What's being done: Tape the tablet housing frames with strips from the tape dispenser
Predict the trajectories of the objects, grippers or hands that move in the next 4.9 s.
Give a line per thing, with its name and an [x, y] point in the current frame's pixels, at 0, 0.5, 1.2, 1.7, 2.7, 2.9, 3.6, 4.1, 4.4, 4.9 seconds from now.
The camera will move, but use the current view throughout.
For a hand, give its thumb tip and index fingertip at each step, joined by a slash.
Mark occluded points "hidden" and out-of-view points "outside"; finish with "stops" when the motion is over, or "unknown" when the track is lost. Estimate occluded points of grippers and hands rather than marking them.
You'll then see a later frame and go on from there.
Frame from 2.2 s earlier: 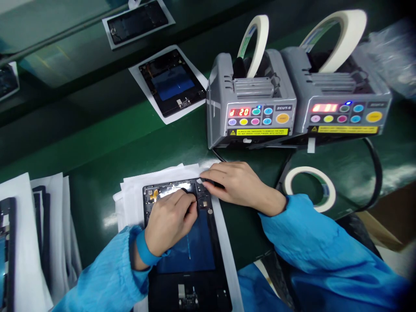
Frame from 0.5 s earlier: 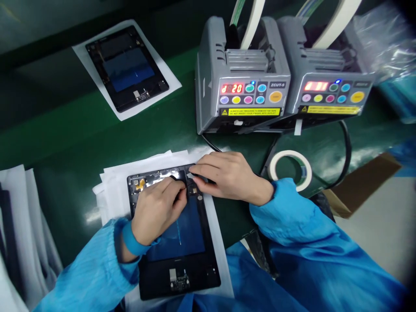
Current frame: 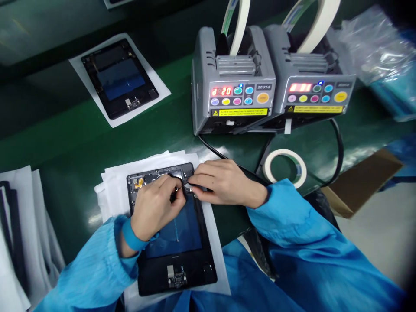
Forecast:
short white tape strip: [187, 185] [187, 192] [191, 196] [190, 199] [197, 203] [196, 198] [199, 201] [196, 207] [194, 209] [192, 213]
left hand: [177, 188]/[180, 188] [176, 189]/[178, 187] [180, 184]/[181, 187] [183, 188]/[184, 190] [179, 185]/[182, 188] [188, 194]/[187, 192] [189, 194]/[189, 192] [187, 193]/[187, 190] [186, 190]/[185, 189] [185, 188]/[185, 188]
right hand: [192, 186]/[191, 182] [192, 191]/[190, 187] [198, 195]/[190, 187] [198, 197]/[190, 191] [203, 203]/[186, 184] [203, 197]/[187, 174] [204, 202]/[194, 182] [200, 208]/[192, 182] [199, 209]/[193, 184] [196, 214]/[191, 186]

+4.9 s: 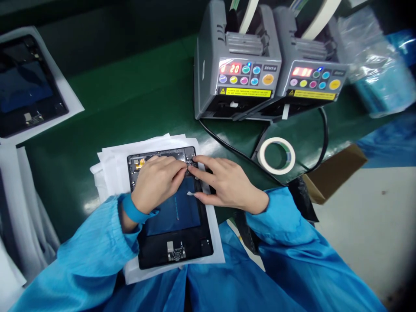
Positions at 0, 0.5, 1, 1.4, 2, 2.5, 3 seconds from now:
short white tape strip: [190, 193] [191, 164] [191, 163] [191, 164] [190, 165] [190, 165] hidden
long white tape strip: [285, 112] [285, 112] [285, 112] [285, 112] [285, 112] [285, 107] [135, 165]
left hand: [185, 169]/[185, 170] [184, 169]/[183, 171] [185, 170]/[184, 171] [185, 170]/[184, 172] [183, 165]/[183, 168] [143, 198]/[141, 185] [135, 195]/[137, 180]
right hand: [195, 194]/[190, 168] [196, 166]/[191, 158] [195, 167]/[191, 161] [194, 166]/[192, 162] [212, 174]/[205, 162] [293, 120]/[288, 116] [138, 167]/[138, 164]

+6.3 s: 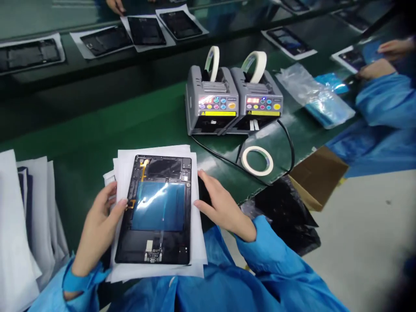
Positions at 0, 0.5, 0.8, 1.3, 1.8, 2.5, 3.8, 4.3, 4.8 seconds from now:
stack of black tablet frames with white sheets: [158, 208] [154, 203] [152, 201] [157, 206] stops
long white tape strip: [254, 125] [254, 125] [254, 122] [244, 137] [121, 168] [124, 171] [130, 163] stops
short white tape strip: [213, 122] [213, 122] [213, 122] [213, 122] hidden hidden [213, 123] [186, 140] [174, 166]
left hand: [127, 197]/[118, 180] [126, 206]/[114, 190] [127, 213]/[115, 190] [132, 195]/[131, 179] [129, 193]/[129, 176] [128, 193]/[129, 178] [127, 182]/[131, 166] [145, 179]/[144, 169] [167, 166]/[167, 164]
right hand: [193, 201]/[196, 173] [194, 164]/[193, 143] [255, 129]/[257, 122] [248, 143]/[244, 141] [129, 167]/[127, 165] [131, 171]/[133, 171] [215, 129]/[214, 125] [193, 145]/[191, 145] [177, 168]/[173, 162]

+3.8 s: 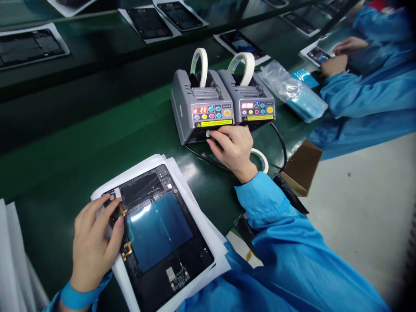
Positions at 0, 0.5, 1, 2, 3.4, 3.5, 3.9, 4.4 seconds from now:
short white tape strip: [209, 133] [185, 159] [174, 188] [170, 200] [167, 178] stops
left hand: [119, 217]/[122, 197] [143, 211]/[139, 199] [165, 189]/[164, 187] [163, 191]/[164, 196] [163, 188]/[165, 191] stops
right hand: [211, 140]/[209, 134] [193, 163]/[189, 163] [177, 190]/[171, 182] [176, 200]/[168, 191] [174, 184]/[169, 181] stops

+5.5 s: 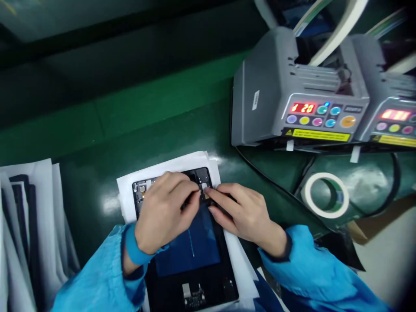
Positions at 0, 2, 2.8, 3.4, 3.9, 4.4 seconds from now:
stack of black tablet frames with white sheets: [185, 244] [175, 232] [197, 297] [186, 250] [217, 253] outside
right hand: [213, 206]/[207, 192] [233, 269]/[248, 261] outside [223, 270]/[235, 256] [246, 307]/[233, 274] outside/[205, 279]

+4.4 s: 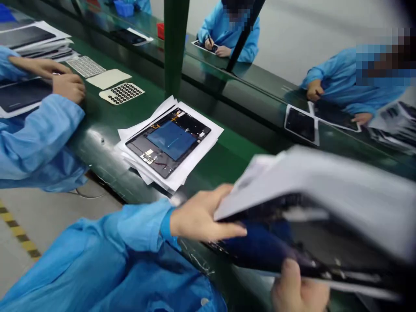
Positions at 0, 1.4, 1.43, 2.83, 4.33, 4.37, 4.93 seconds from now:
stack of black tablet frames with white sheets: [312, 230] [223, 128] [223, 128] [223, 128] hidden hidden hidden
black tablet frame on a white sheet: outside outside outside [375, 173] [258, 217] stops
short white tape strip: [366, 255] [366, 255] [366, 255] [365, 261] [273, 217] [273, 217] [267, 218]
right hand: [278, 255]/[276, 247] [274, 222]/[283, 209] [289, 231]/[299, 220] [384, 274]/[389, 277] [287, 220]/[283, 215] [286, 220]/[283, 214] [279, 220]/[277, 211]

